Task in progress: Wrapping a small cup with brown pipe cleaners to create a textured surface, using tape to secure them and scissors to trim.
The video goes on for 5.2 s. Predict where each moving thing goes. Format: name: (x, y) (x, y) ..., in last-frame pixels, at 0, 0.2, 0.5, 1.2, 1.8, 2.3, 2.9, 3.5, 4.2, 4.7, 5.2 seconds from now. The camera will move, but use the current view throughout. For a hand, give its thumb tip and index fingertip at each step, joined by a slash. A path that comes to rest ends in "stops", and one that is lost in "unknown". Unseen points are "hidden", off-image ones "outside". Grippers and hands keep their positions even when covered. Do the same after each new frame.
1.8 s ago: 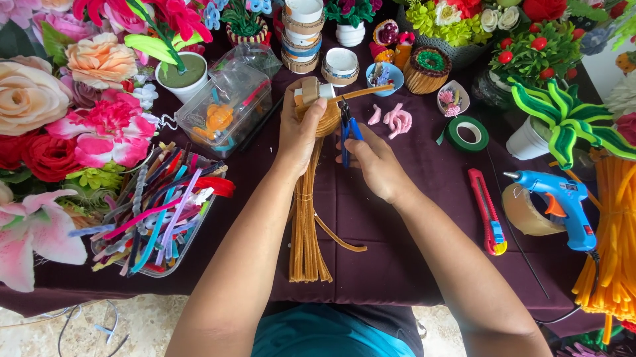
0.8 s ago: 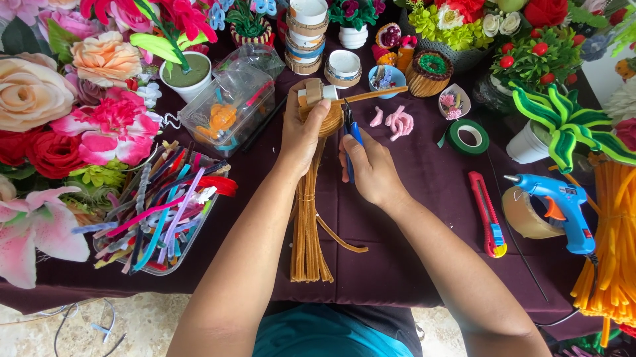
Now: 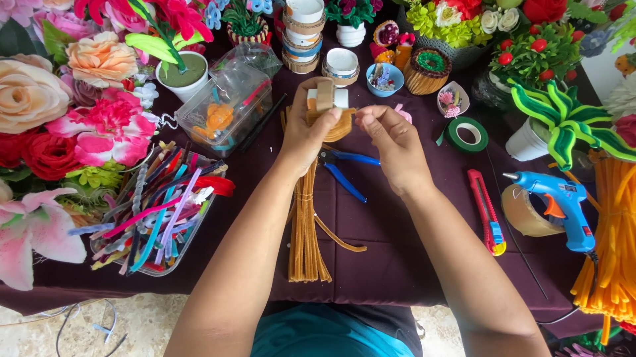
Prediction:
small white cup wrapped in brown pipe cleaners: (328, 107) (337, 112) (340, 114) (342, 106) (340, 107) (340, 109) (300, 101) (334, 110) (337, 111) (331, 112) (333, 114)
short brown pipe cleaner: hidden hidden hidden hidden hidden hidden hidden (363, 101) (349, 114) (344, 114) (343, 114)
left hand: (339, 111)/(328, 84) (351, 125)/(340, 89) (354, 127)/(349, 91) (360, 124)/(338, 78) (356, 128)/(339, 80) (354, 128)/(343, 81) (289, 82)/(301, 83) (349, 113)/(337, 89) (356, 117)/(341, 84) (344, 107)/(337, 88) (347, 111)/(340, 92)
right hand: (364, 115)/(355, 113) (363, 118)/(358, 119) (357, 120)/(354, 122) (360, 122)/(363, 118) (357, 124)/(358, 122) (352, 121)/(349, 122) (329, 141)/(326, 141) (374, 105)/(373, 99) (360, 126)/(356, 115) (358, 126)/(358, 116) (352, 126)/(348, 120)

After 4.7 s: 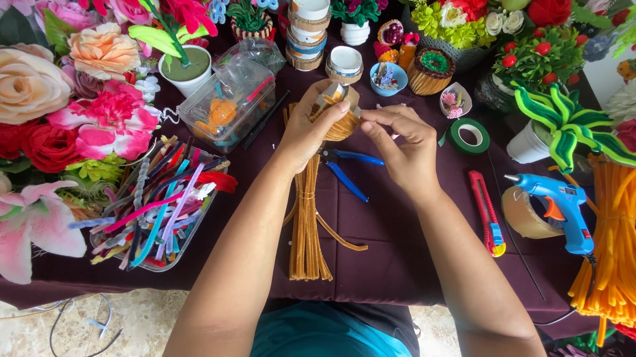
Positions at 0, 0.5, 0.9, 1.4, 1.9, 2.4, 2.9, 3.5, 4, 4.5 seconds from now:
small white cup wrapped in brown pipe cleaners: (337, 109) (338, 112) (338, 113) (350, 147) (349, 151) (347, 150) (344, 147) (347, 143) (334, 110) (339, 114)
short brown pipe cleaner: (350, 112) (349, 112) (347, 115) (364, 166) (361, 172) (359, 172) (355, 173) (350, 177) (350, 123) (351, 121)
left hand: (350, 105)/(343, 86) (353, 109)/(345, 89) (356, 113)/(344, 92) (371, 155)/(372, 127) (368, 168)/(365, 138) (363, 166)/(361, 140) (361, 165)/(359, 132) (358, 173)/(354, 130) (349, 109)/(338, 94) (333, 98)/(342, 96)
right hand: (363, 124)/(363, 115) (357, 124)/(354, 118) (359, 126)/(356, 119) (366, 138)/(360, 121) (360, 153)/(355, 144) (355, 151)/(357, 130) (355, 148)/(357, 140) (355, 159)/(359, 152) (350, 141)/(357, 124) (355, 128)/(358, 131)

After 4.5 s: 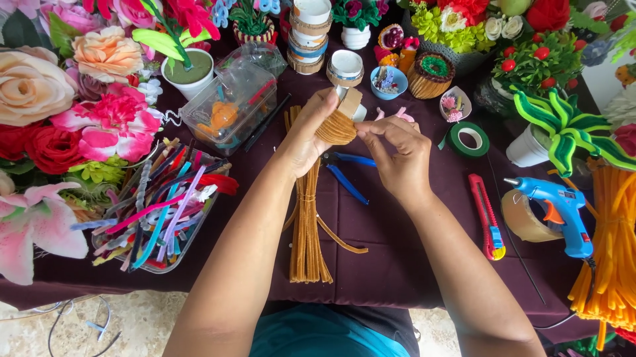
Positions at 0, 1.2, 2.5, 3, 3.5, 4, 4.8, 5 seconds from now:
small white cup wrapped in brown pipe cleaners: (340, 116) (351, 110) (346, 107) (322, 110) stops
short brown pipe cleaner: (352, 123) (370, 125) hidden hidden hidden hidden hidden hidden
left hand: (334, 100)/(343, 99) (375, 120)/(360, 80) (361, 127)/(347, 82) (336, 113)/(325, 91) (344, 118)/(330, 91) (343, 120)/(330, 92) (337, 115)/(330, 91) (336, 115)/(329, 91)
right hand: (356, 130)/(359, 133) (370, 120)/(373, 118) (358, 125)/(359, 124) (310, 219)/(305, 222) (303, 223)/(297, 226) (300, 228)/(299, 226) (307, 226)/(299, 231) (301, 237)/(292, 242)

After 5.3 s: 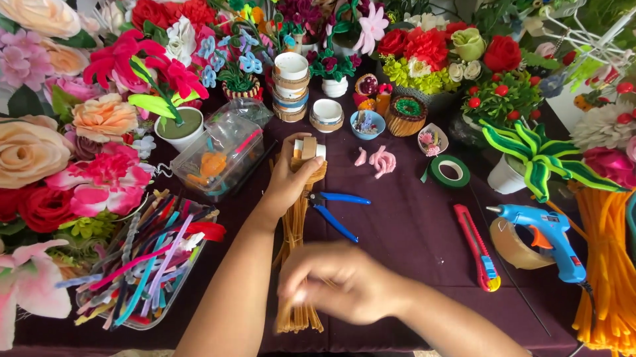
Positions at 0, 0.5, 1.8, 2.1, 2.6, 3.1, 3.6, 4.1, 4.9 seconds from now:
small white cup wrapped in brown pipe cleaners: (308, 157) (308, 158) (317, 162) (317, 161) (320, 150) (321, 149) (320, 149) (320, 150) (322, 156)
long brown pipe cleaner: (289, 305) (470, 139) (350, 147) (345, 150) (416, 224) (409, 220) (412, 218) (412, 219) (410, 197)
left hand: (318, 160)/(310, 138) (313, 152)/(311, 138) (303, 142)/(327, 151) (307, 142)/(321, 150) (334, 160)/(319, 131) (337, 160)/(318, 129) (335, 156)/(317, 130) (331, 152)/(318, 133) (318, 142)/(326, 140)
right hand: (293, 297)/(287, 297) (459, 149)/(456, 145) (361, 161)/(355, 150) (356, 162)/(353, 155) (352, 169)/(344, 164) (347, 171)/(340, 167) (346, 172)/(334, 167) (344, 172)/(332, 166) (347, 169)/(336, 170)

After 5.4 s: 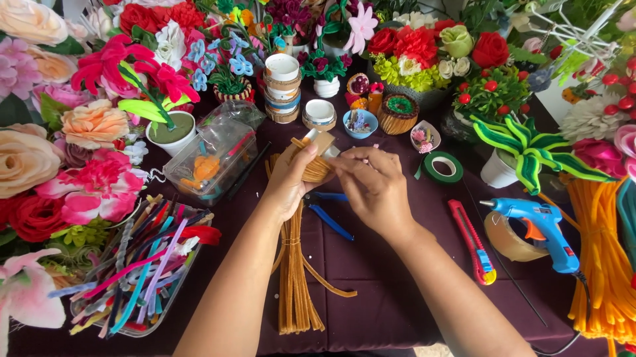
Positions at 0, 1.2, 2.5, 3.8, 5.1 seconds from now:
small white cup wrapped in brown pipe cleaners: (316, 158) (322, 156) (309, 152) (289, 150) (296, 152)
blue-handled cutters: (327, 208) (327, 208) (327, 208) (321, 204) (329, 179)
long brown pipe cleaner: (333, 163) (387, 226) (399, 205) (364, 117) (376, 124)
left hand: (318, 143)/(319, 140) (345, 175)/(325, 139) (315, 140)/(310, 135) (285, 137)/(292, 139) (305, 151)/(295, 130)
right hand: (339, 167)/(331, 161) (332, 164)/(324, 159) (325, 164)/(323, 162) (323, 224)/(332, 192) (324, 175)/(319, 194)

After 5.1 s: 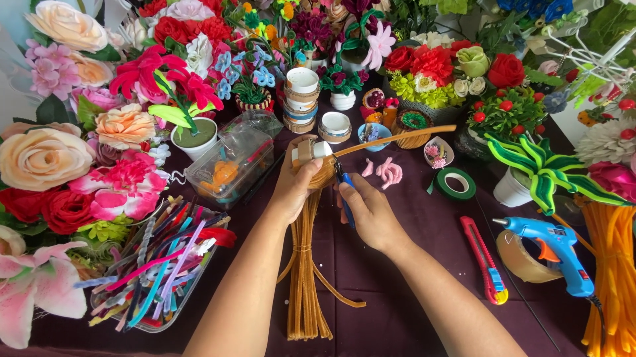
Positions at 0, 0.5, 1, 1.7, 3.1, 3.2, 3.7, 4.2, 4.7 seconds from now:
small white cup wrapped in brown pipe cleaners: (313, 162) (311, 160) (302, 156) (331, 169) (334, 165) (334, 166) (321, 165) (314, 167) (313, 170)
blue-handled cutters: (345, 188) (343, 185) (330, 214) (339, 223) stops
long brown pipe cleaner: (394, 138) (395, 164) (406, 190) (406, 190) (406, 190) (406, 190) (406, 190) (403, 214) (372, 154)
left hand: (322, 161)/(313, 140) (322, 161)/(311, 140) (303, 146)/(311, 138) (345, 185)/(339, 149) (354, 178)/(337, 143) (352, 179)/(339, 144) (310, 147)/(327, 136) (271, 141)/(330, 152) (289, 141)/(334, 166)
right hand: (340, 185)/(334, 203) (342, 186)/(335, 199) (323, 231)/(339, 206) (355, 174)/(350, 176) (345, 176)/(347, 176) (343, 175)/(343, 177) (344, 184)/(341, 177) (344, 186)/(342, 181) (384, 161)/(380, 158)

